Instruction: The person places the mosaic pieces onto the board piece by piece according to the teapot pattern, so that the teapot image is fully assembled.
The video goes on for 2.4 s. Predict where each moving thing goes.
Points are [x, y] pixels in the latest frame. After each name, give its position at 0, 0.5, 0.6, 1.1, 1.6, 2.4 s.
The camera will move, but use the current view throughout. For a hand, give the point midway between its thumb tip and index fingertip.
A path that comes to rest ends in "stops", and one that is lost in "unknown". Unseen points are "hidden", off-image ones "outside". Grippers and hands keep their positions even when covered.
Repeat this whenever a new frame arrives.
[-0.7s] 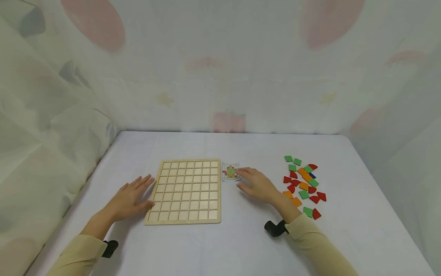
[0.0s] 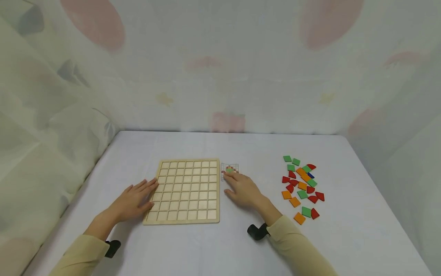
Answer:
wooden grid board: [185, 190] [189, 190] [191, 189] [199, 189] [213, 189] hidden
teapot pattern card: [230, 172] [233, 171] [236, 170] [247, 169] [255, 169] [268, 168]
left hand: [150, 194] [153, 195] [154, 193] [163, 194] [179, 193] unknown
right hand: [219, 184] [222, 182] [224, 181] [236, 181] [244, 179] [258, 178]

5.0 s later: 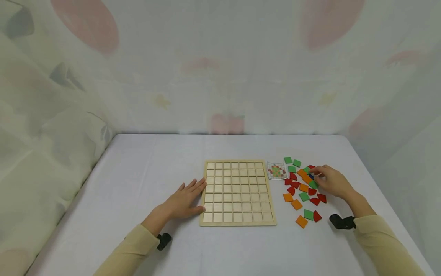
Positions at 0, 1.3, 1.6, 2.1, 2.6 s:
blue semicircle tile: [311, 176] [320, 179] stops
right hand: [309, 177] [315, 181] stops

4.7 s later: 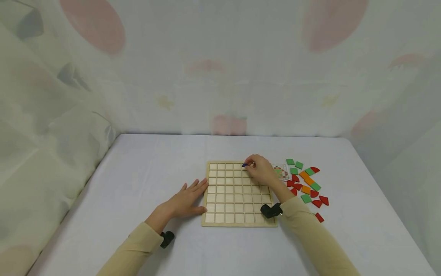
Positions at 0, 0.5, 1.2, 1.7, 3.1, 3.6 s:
blue semicircle tile: [245, 165] [238, 167] stops
right hand: [241, 166] [234, 168] [232, 168] [232, 168] [254, 176] [270, 186]

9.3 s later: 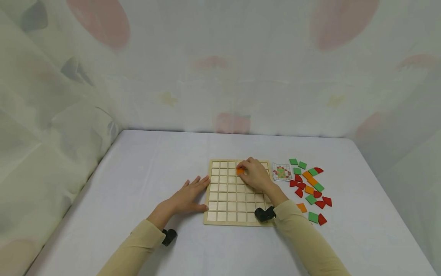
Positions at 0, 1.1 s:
right hand: [234, 172] [262, 177]

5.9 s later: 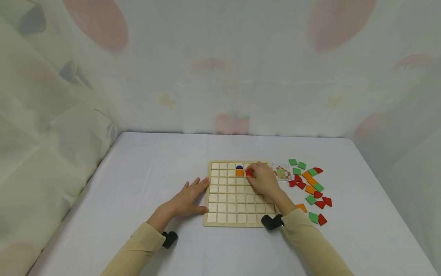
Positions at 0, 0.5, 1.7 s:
right hand: [242, 175] [242, 173] [255, 177]

